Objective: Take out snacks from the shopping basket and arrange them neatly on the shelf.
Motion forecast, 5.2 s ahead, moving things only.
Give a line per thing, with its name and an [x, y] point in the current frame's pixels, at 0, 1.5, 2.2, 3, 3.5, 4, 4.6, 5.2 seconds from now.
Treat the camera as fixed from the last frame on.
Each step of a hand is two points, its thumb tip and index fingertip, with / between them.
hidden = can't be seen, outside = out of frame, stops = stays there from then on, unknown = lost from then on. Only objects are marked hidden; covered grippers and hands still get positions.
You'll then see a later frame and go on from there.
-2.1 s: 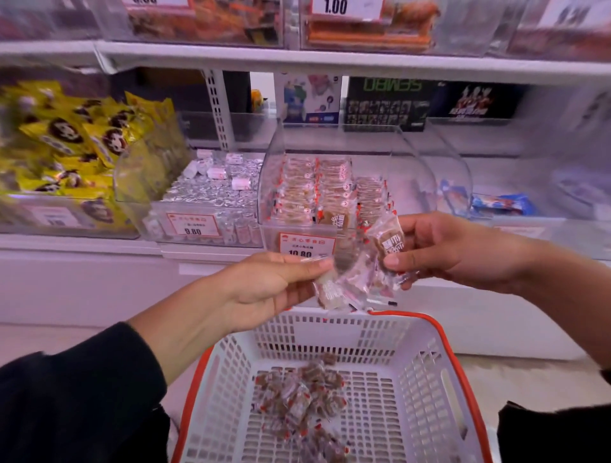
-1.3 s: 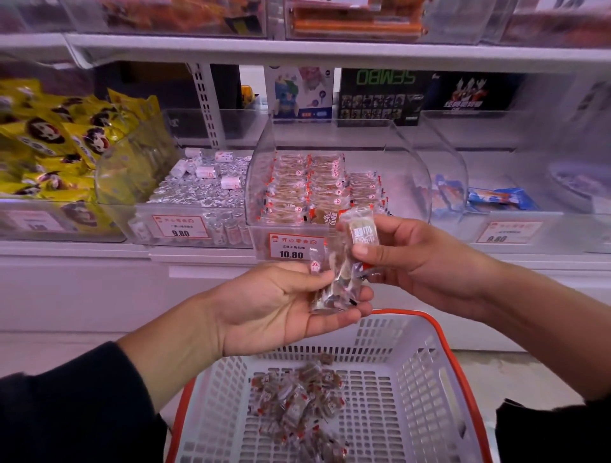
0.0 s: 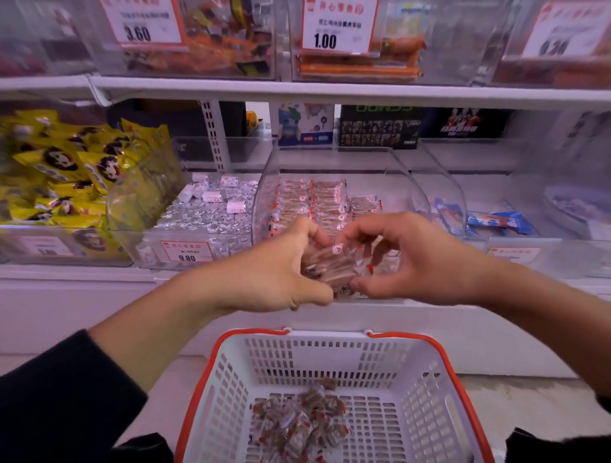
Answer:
bunch of clear-wrapped brown snacks: [336, 264] [334, 239] [332, 241] hidden hidden hidden hidden hidden
clear-wrapped brown snack: hidden hidden hidden outside outside outside [365, 409] [338, 290]
bunch of clear-wrapped brown snacks: hidden hidden hidden outside outside [307, 461] [291, 377] [312, 282]
left hand: [330, 300]/[330, 250] [331, 249]/[328, 234] [314, 314]/[300, 318] outside outside [314, 445]/[308, 444] [310, 369]/[303, 371] [334, 258]/[354, 283]
right hand: [351, 288]/[339, 257] [337, 258]/[337, 235] [348, 358]/[359, 363] outside outside [334, 455]/[336, 455] [357, 396]/[354, 402] [335, 274]/[341, 259]

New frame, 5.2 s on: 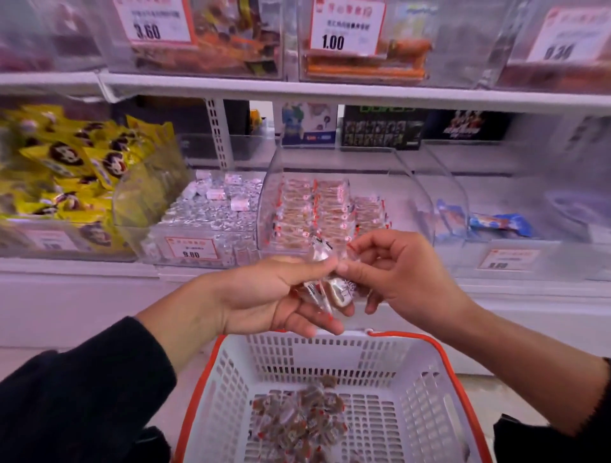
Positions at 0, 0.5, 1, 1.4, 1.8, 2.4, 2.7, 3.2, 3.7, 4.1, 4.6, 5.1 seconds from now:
clear-wrapped brown snack: [342, 288] [367, 205] [344, 249] [339, 244] hidden hidden hidden hidden hidden hidden hidden hidden
bunch of clear-wrapped brown snacks: [317, 280] [297, 179] [320, 218] [317, 206] [335, 204] [326, 219] [325, 219] [320, 216] [320, 211] [339, 205] [363, 186] [361, 188]
left hand: [339, 257]/[358, 281] [312, 177]/[310, 182] [337, 222]/[324, 227] [336, 216]/[327, 222] [361, 234]/[349, 208] [335, 258]/[332, 231] [338, 255]/[327, 231] [336, 231]/[326, 227] [335, 225]/[329, 226] [348, 225]/[339, 205] [336, 227]/[334, 205] [335, 210]/[331, 210]
right hand: [339, 272]/[345, 258] [378, 209]/[375, 188] [354, 251]/[346, 245] [342, 244]/[347, 240] [349, 221]/[356, 208] [380, 236]/[382, 234] [360, 256]/[359, 256] [333, 251]/[339, 246] [333, 251]/[347, 237] [347, 208]/[346, 198] [374, 184]/[372, 171] [366, 192]/[366, 185]

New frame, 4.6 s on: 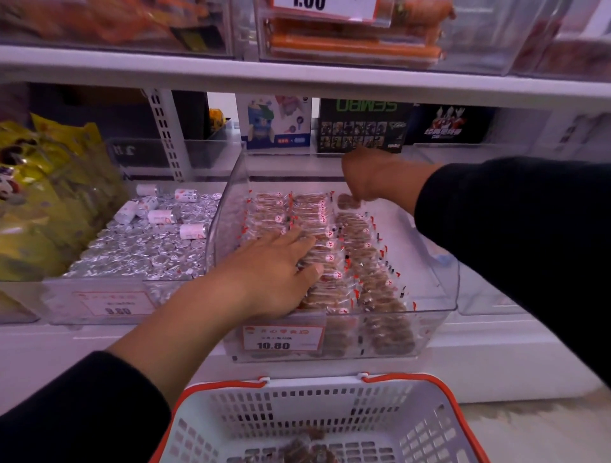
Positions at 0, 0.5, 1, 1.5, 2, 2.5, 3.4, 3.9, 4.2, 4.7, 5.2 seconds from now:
bunch of clear-wrapped brown snacks: hidden hidden hidden outside outside outside outside outside [309, 460] [346, 353] [342, 312]
left hand: [321, 263]/[315, 230] [319, 243]/[312, 240] [260, 450]/[258, 446] outside outside outside/[263, 459] outside outside outside [325, 344]/[342, 360] [326, 327]/[324, 300]
right hand: [361, 198]/[358, 181] [353, 209]/[353, 200] outside/[292, 443] outside/[321, 451] outside/[303, 443] outside outside outside [359, 462]/[345, 449] [408, 380]/[371, 337] [385, 324]/[357, 300]

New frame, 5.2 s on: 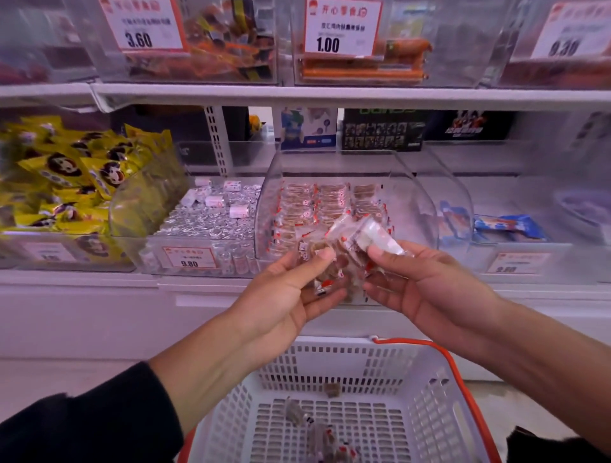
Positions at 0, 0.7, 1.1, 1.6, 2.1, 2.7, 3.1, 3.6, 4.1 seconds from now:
bunch of clear-wrapped brown snacks: [346, 252] [353, 263] [350, 269] [343, 278] [345, 286] [353, 249] [369, 188] [366, 195] [370, 196]
left hand: [334, 258]/[335, 249] [347, 255]/[363, 244] [348, 262]/[373, 261] [371, 321]/[378, 287] [346, 331]/[350, 279] [351, 276]/[358, 223] [326, 230]/[323, 205] [331, 239]/[327, 216] [332, 240]/[324, 228]
right hand: [371, 255]/[357, 246] [367, 257]/[351, 276] [364, 265]/[355, 229] [355, 281]/[337, 240] [355, 299]/[339, 253] [356, 276]/[351, 244] [369, 196]/[380, 179] [370, 201]/[361, 184] [371, 186]/[373, 187]

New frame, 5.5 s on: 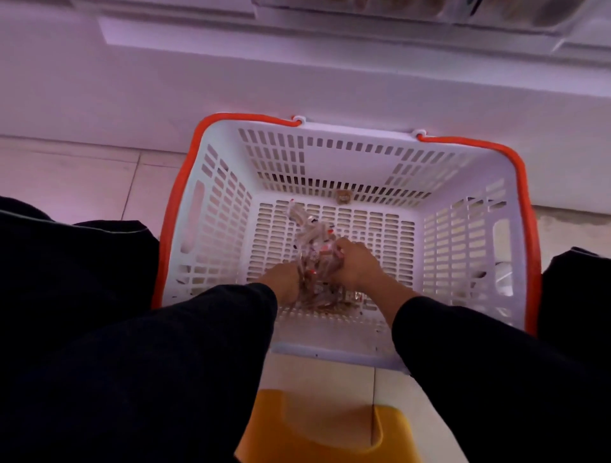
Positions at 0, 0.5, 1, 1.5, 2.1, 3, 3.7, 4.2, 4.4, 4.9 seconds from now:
bunch of clear-wrapped brown snacks: [320, 267] [329, 259] [323, 266] [322, 265] [406, 53] outside outside outside outside outside
left hand: [293, 293]/[294, 284] [290, 296]/[292, 286] [308, 250]/[301, 260] [300, 259]/[302, 256] outside/[494, 57] [449, 44]/outside unknown
right hand: [328, 270]/[332, 257] [353, 241]/[355, 242] [337, 265]/[347, 253] [340, 276]/[341, 266] [520, 42]/outside unknown

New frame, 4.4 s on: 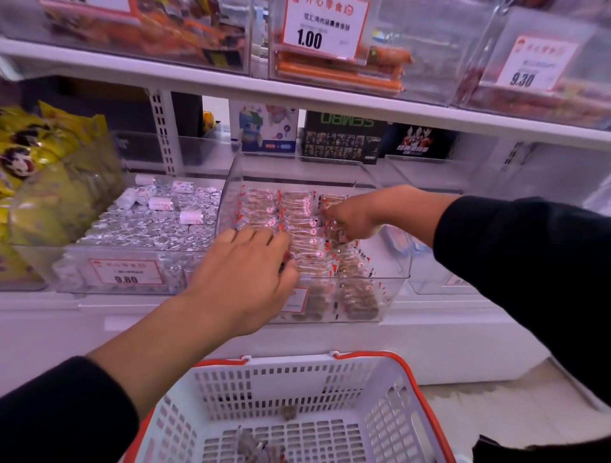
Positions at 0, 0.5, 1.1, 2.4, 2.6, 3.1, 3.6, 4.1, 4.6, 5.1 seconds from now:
bunch of clear-wrapped brown snacks: [335, 227] [333, 214] [331, 214] hidden hidden hidden hidden [339, 227] stops
bunch of clear-wrapped brown snacks: hidden hidden hidden outside outside outside outside [298, 395] [326, 312] [325, 307]
left hand: [293, 258]/[284, 251] [294, 257]/[287, 252] [294, 254]/[287, 250] outside outside outside outside [274, 382]/[282, 376] [298, 313]/[291, 302] [346, 315]/[344, 308]
right hand: [347, 235]/[323, 214] [344, 217]/[334, 207] [352, 223]/[332, 197] outside outside outside outside [318, 399]/[304, 392] [361, 313]/[348, 305] [339, 304]/[336, 318]

